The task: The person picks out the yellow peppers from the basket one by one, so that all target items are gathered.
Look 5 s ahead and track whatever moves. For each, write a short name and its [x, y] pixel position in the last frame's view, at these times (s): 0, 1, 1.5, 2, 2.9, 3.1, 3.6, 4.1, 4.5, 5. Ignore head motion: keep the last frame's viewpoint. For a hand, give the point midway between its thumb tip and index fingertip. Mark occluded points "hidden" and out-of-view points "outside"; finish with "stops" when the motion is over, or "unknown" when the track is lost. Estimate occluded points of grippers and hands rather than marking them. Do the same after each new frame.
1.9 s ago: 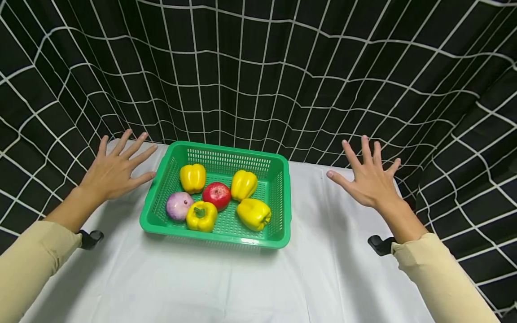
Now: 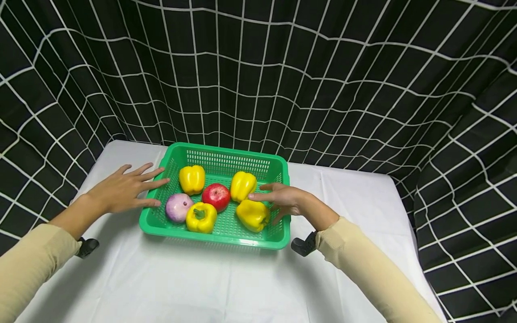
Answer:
yellow bell pepper: [253, 215] [251, 217] [251, 213] [261, 195] [329, 170] [339, 175] [352, 193] [352, 199] stops
right hand: [267, 189] [261, 203] [261, 199] [269, 184] [334, 163] [345, 167] [360, 184] [364, 188] [368, 175] [333, 159]

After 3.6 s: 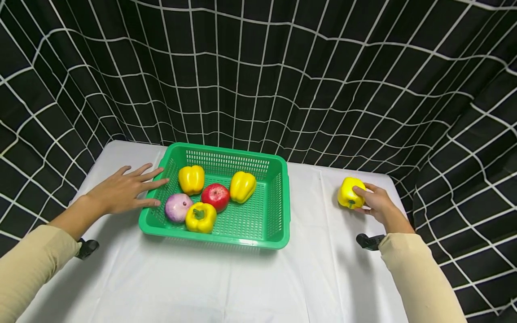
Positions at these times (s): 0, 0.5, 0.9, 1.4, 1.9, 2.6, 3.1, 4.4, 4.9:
yellow bell pepper: [242, 187] [242, 187] [242, 187] [242, 187] [242, 187] [242, 187] [240, 188] [262, 169] [302, 166]
right hand: [360, 184] [363, 188] [367, 175] [332, 159] [286, 161] [265, 172] [255, 177] [273, 160] [311, 157]

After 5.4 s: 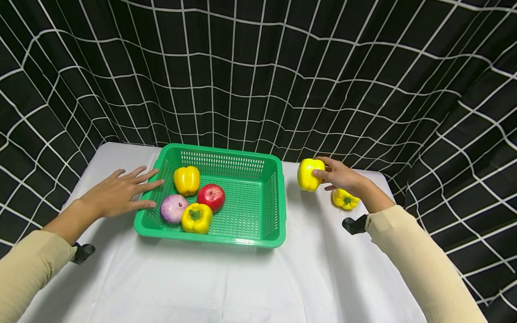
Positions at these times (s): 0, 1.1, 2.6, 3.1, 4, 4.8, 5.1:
yellow bell pepper: [311, 174] [312, 191] stops
right hand: [319, 165] [323, 181] [283, 167] [252, 183] [218, 202] [211, 207] [211, 208]

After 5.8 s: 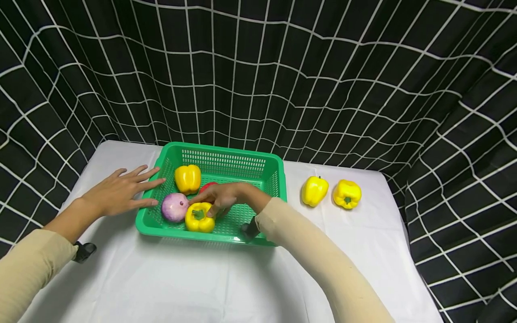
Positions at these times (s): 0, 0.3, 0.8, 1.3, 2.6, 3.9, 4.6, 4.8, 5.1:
yellow bell pepper: [200, 217] [211, 216] [242, 206] [288, 186] [345, 212] [340, 218] stops
right hand: [215, 206] [225, 205] [252, 196] [298, 176] [352, 202] [351, 194] [318, 147] [303, 147] [283, 151]

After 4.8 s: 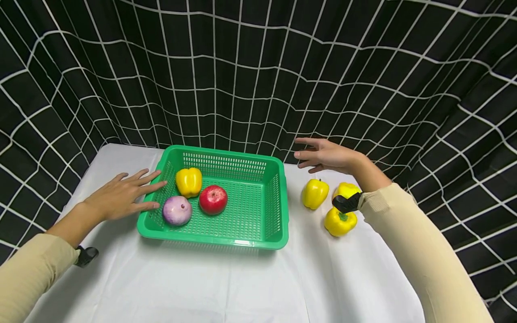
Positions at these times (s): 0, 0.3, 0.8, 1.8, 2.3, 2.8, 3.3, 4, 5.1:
yellow bell pepper: [189, 182] [189, 182] [189, 182] [189, 182] [189, 181] [188, 181] [188, 181] [193, 177] [246, 194]
right hand: [303, 150] [283, 153] [250, 160] [217, 168] [210, 172] [208, 173] [209, 176] [214, 172] [261, 186]

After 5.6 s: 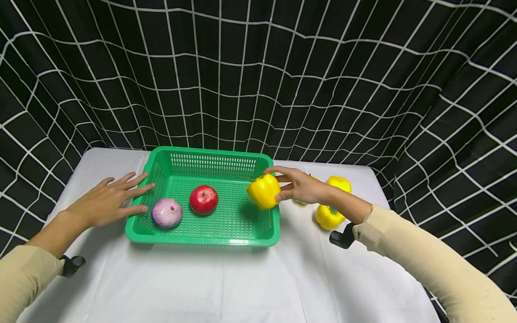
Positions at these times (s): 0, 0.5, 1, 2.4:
yellow bell pepper: [264, 191] [282, 191] [299, 192] [296, 215]
right hand: [279, 184] [296, 184] [311, 185] [310, 205]

